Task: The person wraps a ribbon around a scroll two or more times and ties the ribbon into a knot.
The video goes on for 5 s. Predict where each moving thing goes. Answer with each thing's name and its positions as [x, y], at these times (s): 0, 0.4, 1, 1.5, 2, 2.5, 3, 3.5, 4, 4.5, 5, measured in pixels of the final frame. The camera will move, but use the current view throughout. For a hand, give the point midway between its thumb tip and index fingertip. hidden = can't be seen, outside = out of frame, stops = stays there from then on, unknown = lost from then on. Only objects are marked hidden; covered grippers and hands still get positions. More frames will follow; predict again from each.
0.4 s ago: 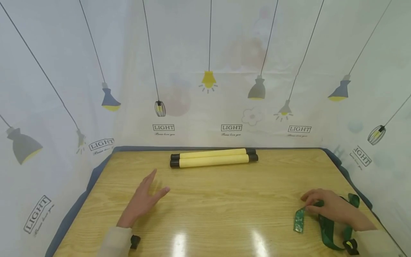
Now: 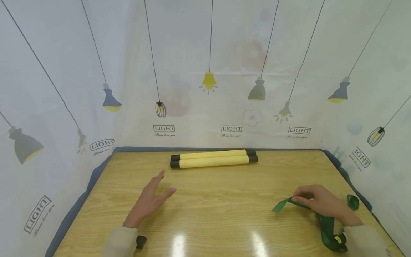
green ribbon: [326, 224] [325, 224] [285, 204] [269, 204] [265, 206] [234, 192] [233, 189] [233, 187] [233, 187] [233, 184] [232, 182]
left hand: [172, 176] [182, 177] [207, 177] [229, 179] [227, 193] [217, 190] [207, 186] [197, 184] [187, 183] [178, 182] [168, 182]
right hand: [289, 196] [276, 188] [253, 182] [237, 188] [236, 190] [237, 190] [243, 188] [249, 187] [254, 186] [261, 184] [270, 181]

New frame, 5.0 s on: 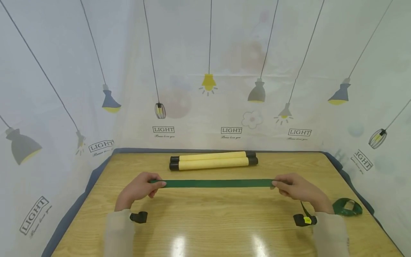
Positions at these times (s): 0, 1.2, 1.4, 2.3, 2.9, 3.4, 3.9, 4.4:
green ribbon: [231, 183] [238, 192] [238, 194] [239, 194] [241, 194] stops
left hand: [166, 184] [161, 187] [160, 189] [162, 181] [178, 163] [203, 159] [219, 162] [222, 158]
right hand: [270, 183] [280, 192] stops

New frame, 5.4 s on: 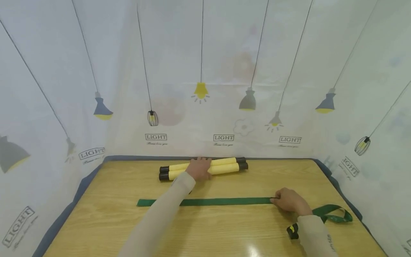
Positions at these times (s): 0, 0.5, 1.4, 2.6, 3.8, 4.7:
yellow scroll with dark end caps: [204, 168] [200, 169] [201, 177] [209, 197] [213, 200] [213, 202]
left hand: [212, 167] [208, 170] [208, 177] [215, 186] [217, 189] [199, 189]

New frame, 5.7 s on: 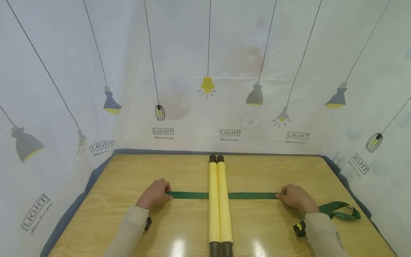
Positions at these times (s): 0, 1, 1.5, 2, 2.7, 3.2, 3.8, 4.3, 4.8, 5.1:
green ribbon: [243, 196] [241, 196] [237, 196] [235, 199] [232, 199] stops
left hand: [174, 193] [166, 190] [153, 191] [136, 191] [110, 188] [95, 193] [103, 187] [137, 188] [166, 194] [175, 197]
right hand: [277, 194] [280, 194] [282, 192] [291, 196] [320, 191] [333, 192] [327, 189] [306, 186] [282, 193] [276, 199]

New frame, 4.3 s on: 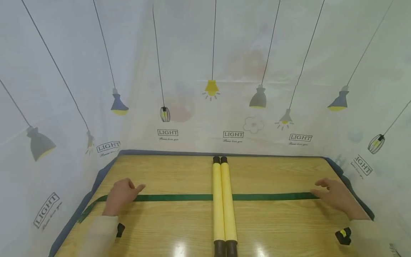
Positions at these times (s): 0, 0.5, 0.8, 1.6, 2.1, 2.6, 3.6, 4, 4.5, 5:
green ribbon: [235, 197] [235, 197] [235, 196] [235, 196] [235, 197] [235, 196] [230, 173] [229, 173] [226, 176] [226, 176]
left hand: [144, 187] [172, 192] [181, 195] [180, 192] [187, 175] [199, 170] [227, 174] [229, 174] [224, 172] [220, 165]
right hand: [308, 183] [285, 191] [280, 196] [276, 192] [269, 175] [256, 170] [231, 169] [226, 172] [229, 178] [230, 181]

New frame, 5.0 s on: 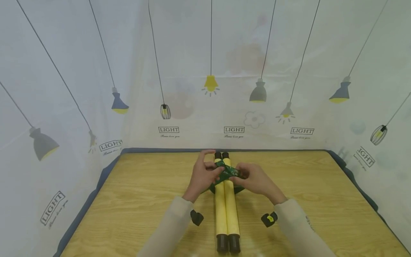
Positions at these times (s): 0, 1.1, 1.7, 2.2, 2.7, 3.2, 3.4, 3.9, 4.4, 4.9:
green ribbon: [227, 172] [227, 172] [227, 176] [225, 170] [224, 171] [223, 177] [223, 180] [224, 185] stops
left hand: [221, 160] [222, 171] [214, 167] [203, 164] [194, 162] [182, 164] [178, 166] [169, 175] [167, 184] [157, 183]
right hand: [231, 177] [234, 172] [238, 172] [246, 165] [255, 162] [267, 169] [272, 172] [277, 177] [277, 184] [286, 183]

